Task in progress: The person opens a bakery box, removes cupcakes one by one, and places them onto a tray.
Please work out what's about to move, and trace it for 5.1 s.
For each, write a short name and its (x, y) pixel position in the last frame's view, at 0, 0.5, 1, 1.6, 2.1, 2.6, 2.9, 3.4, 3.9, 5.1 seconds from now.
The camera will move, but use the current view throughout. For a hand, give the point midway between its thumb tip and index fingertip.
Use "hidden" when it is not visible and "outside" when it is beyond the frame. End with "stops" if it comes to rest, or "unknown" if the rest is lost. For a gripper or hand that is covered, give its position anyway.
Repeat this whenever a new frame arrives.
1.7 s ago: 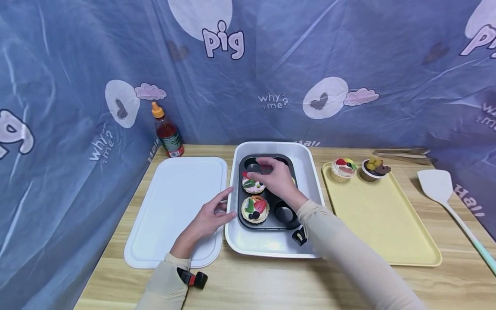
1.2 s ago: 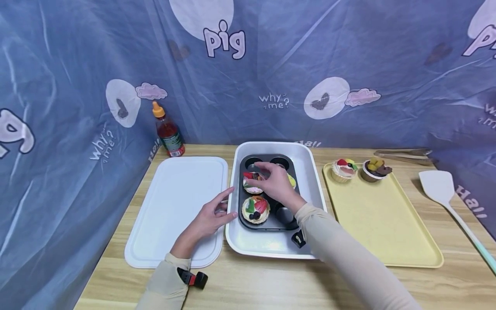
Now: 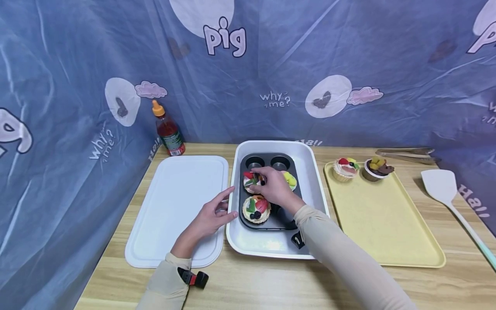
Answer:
pink-frosted cupcake with strawberry and chocolate: (254, 182) (254, 182) (254, 182) (254, 182) (254, 182) (254, 182) (254, 181) (255, 180) (257, 178) (280, 173)
right hand: (254, 179) (254, 180) (254, 180) (255, 181) (254, 183) (254, 183) (254, 181) (254, 179) (256, 176) (282, 168)

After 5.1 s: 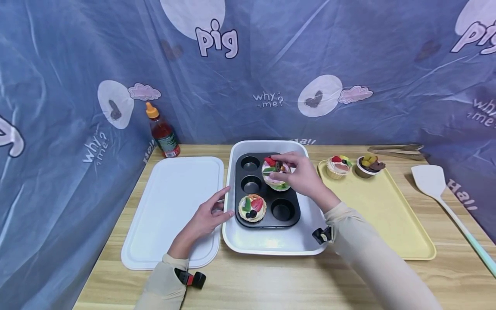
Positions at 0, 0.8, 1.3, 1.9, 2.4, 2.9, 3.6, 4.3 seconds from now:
pink-frosted cupcake with strawberry and chocolate: (274, 171) (306, 171) (329, 172) (347, 183) (350, 190) (351, 194) stops
right hand: (276, 167) (308, 166) (332, 166) (350, 178) (354, 186) stops

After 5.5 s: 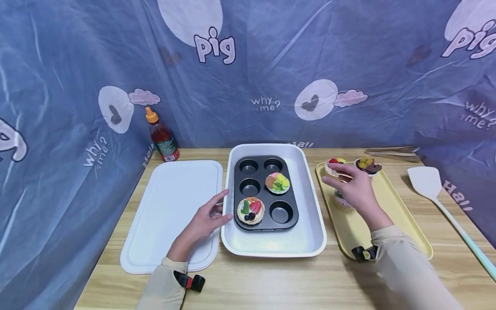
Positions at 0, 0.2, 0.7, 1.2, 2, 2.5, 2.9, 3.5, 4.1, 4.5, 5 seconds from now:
right hand: (332, 171) (322, 168) (302, 162) (289, 162) (280, 172) (279, 177) (279, 180) stops

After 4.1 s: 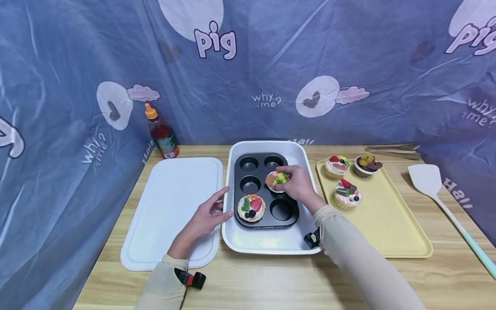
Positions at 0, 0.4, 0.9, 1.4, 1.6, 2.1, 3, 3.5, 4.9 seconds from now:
cupcake with yellow fruit and wafer: (277, 181) (277, 181) (276, 180) (276, 176) (277, 174) (277, 173) (298, 175) (317, 179) (370, 186)
right hand: (280, 179) (279, 179) (278, 180) (278, 174) (280, 171) (280, 170) (301, 171) (321, 174) (375, 180)

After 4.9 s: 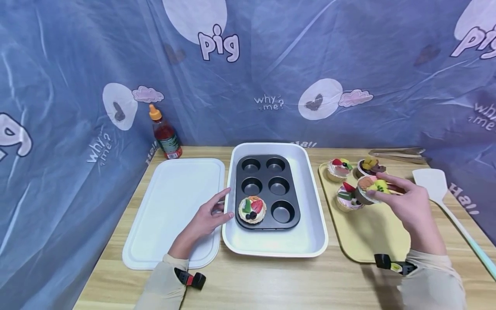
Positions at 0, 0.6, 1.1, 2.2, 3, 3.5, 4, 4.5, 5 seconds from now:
cupcake with yellow fruit and wafer: (372, 189) (385, 192) (389, 196) (387, 199) stops
right hand: (378, 183) (391, 184) (395, 187) (392, 191) (393, 193) (394, 182) (355, 178) (294, 191) (259, 204)

